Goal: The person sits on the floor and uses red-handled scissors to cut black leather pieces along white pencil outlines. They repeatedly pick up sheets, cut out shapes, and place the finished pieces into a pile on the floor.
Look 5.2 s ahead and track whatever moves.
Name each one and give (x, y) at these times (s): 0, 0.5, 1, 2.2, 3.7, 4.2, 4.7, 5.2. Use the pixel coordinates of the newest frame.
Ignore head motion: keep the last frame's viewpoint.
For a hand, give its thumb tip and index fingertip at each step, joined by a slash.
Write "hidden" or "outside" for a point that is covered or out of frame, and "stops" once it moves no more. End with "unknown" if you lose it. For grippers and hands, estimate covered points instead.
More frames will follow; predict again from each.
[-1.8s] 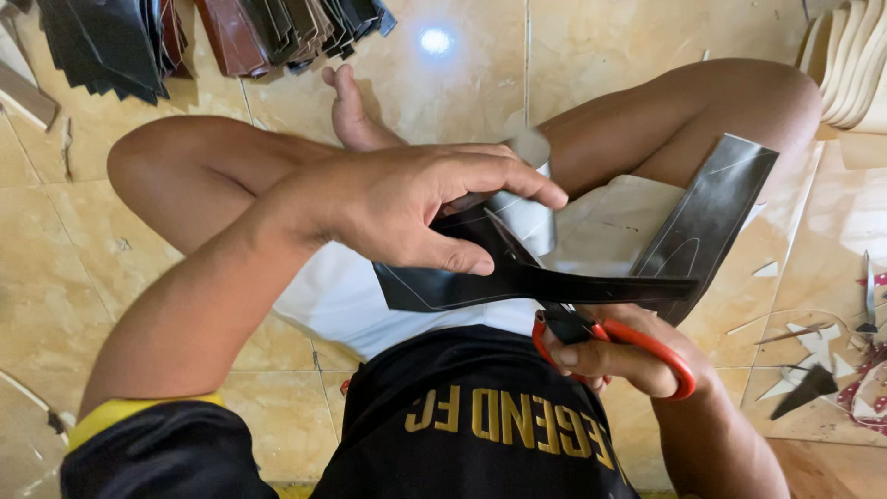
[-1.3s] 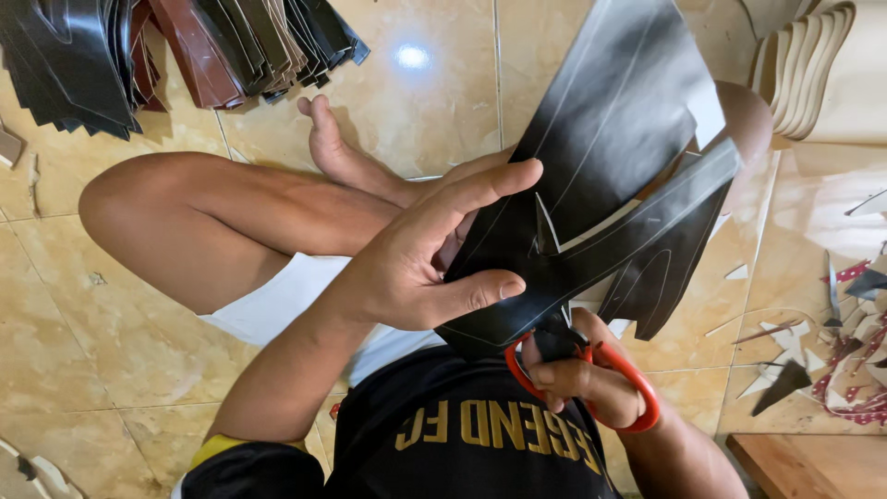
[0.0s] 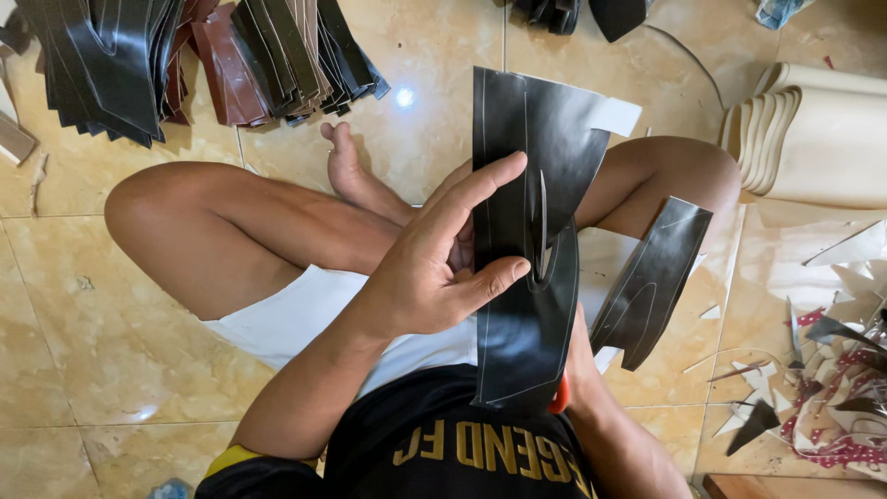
red-handled scissors: (549, 312) (544, 232) (550, 279) (536, 307) (534, 320) (549, 299) (546, 309) (555, 296)
black leather piece with narrow slot: (520, 249) (533, 284) (504, 269) (482, 107) (478, 161) (504, 194) (503, 197) (523, 231)
left hand: (525, 271)/(512, 172) (533, 256)/(522, 166) (492, 209)/(470, 118) (510, 249)/(513, 160) (499, 201)/(437, 69) (521, 245)/(506, 152) (513, 216)/(496, 142) (529, 257)/(519, 189)
right hand: (517, 293)/(507, 282) (525, 272)/(509, 269) (525, 286)/(515, 285) (505, 318)/(509, 296) (505, 327)/(518, 355) (516, 317)/(523, 307) (513, 323)/(511, 334) (508, 299)/(519, 303)

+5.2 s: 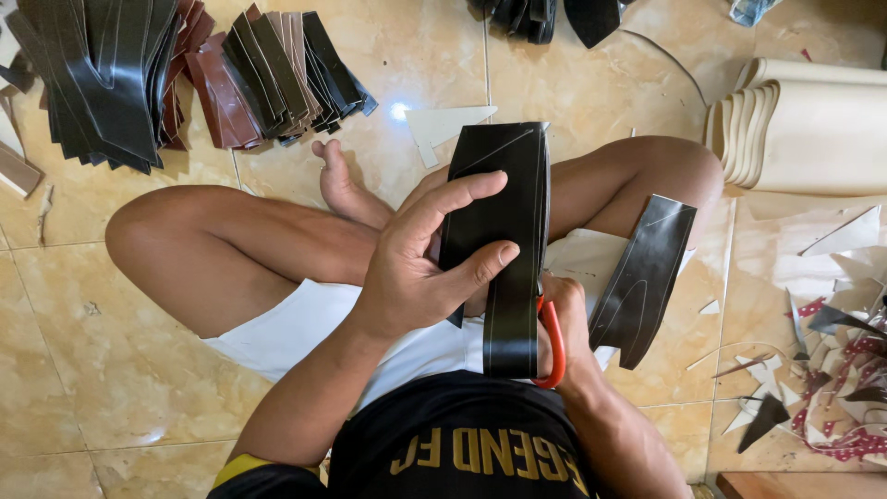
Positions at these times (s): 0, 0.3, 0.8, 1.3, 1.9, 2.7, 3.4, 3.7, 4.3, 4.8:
red-handled scissors: (545, 298) (562, 301) (579, 321) (570, 320) (573, 306) (544, 298) (522, 311) (524, 318) (541, 320) (542, 326)
black leather piece with narrow slot: (502, 229) (473, 243) (472, 272) (488, 287) (512, 227) (387, 155) (445, 161) (445, 158) (436, 183) (396, 183)
left hand: (510, 254)/(495, 189) (459, 274)/(478, 228) (450, 303)/(487, 275) (452, 315)/(489, 292) (455, 232)/(470, 177) (366, 154)/(372, 131) (463, 212)/(453, 161) (469, 216)/(457, 166) (464, 232)/(461, 161) (440, 205)/(441, 145)
right hand: (499, 303)/(511, 307) (533, 315)/(532, 302) (557, 344)/(578, 334) (553, 330)/(590, 342) (552, 314)/(576, 339) (519, 307)/(525, 319) (501, 320)/(525, 337) (501, 318)/(505, 335) (519, 335)/(548, 348) (527, 335)/(552, 348)

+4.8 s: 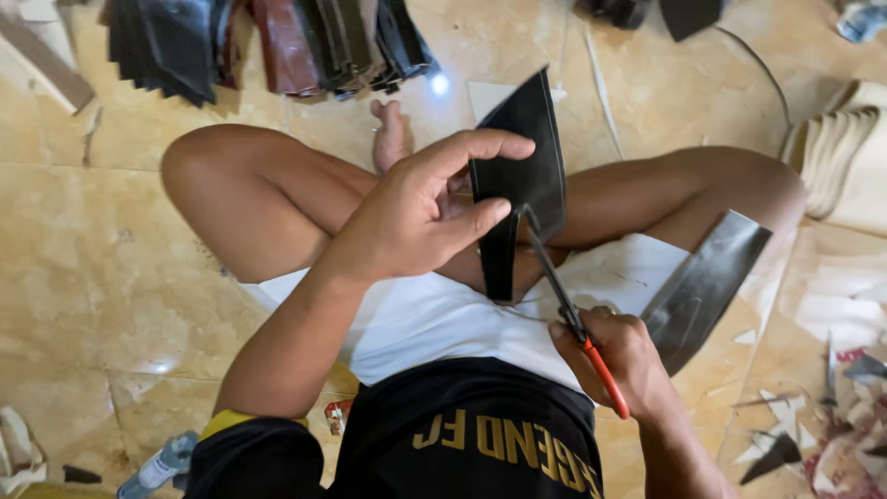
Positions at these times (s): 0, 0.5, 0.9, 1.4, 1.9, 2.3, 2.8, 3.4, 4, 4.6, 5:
red-handled scissors: (575, 326) (587, 310) (744, 297) (736, 368) (740, 340) (589, 320) (600, 313) (592, 318) (594, 321) (614, 309) (601, 311)
black leather piece with narrow slot: (518, 177) (80, 9) (245, 35) stops
black Y-shaped leather piece: (704, 288) (704, 288) (704, 288) (663, 335) (470, 111) (565, 171) (570, 174) (556, 174) (579, 159) (584, 194) (581, 198)
left hand: (500, 190)/(514, 125) outside (522, 218)/(525, 186) (702, 299)/(721, 226) (569, 188)/(573, 159) (623, 230)/(617, 223) (634, 256)/(619, 251) (582, 213)/(581, 200) (608, 265)/(617, 228) (606, 261)/(608, 230) (591, 237)/(588, 202)
right hand: (558, 333)/(582, 349) (559, 314)/(565, 325) (705, 291)/(727, 302) (677, 366)/(685, 339) (696, 324)/(694, 323) (563, 323)/(566, 295) (573, 307)/(567, 324) (566, 322)/(562, 317) (566, 315)/(563, 319) (580, 312)/(581, 300) (573, 307)/(566, 332)

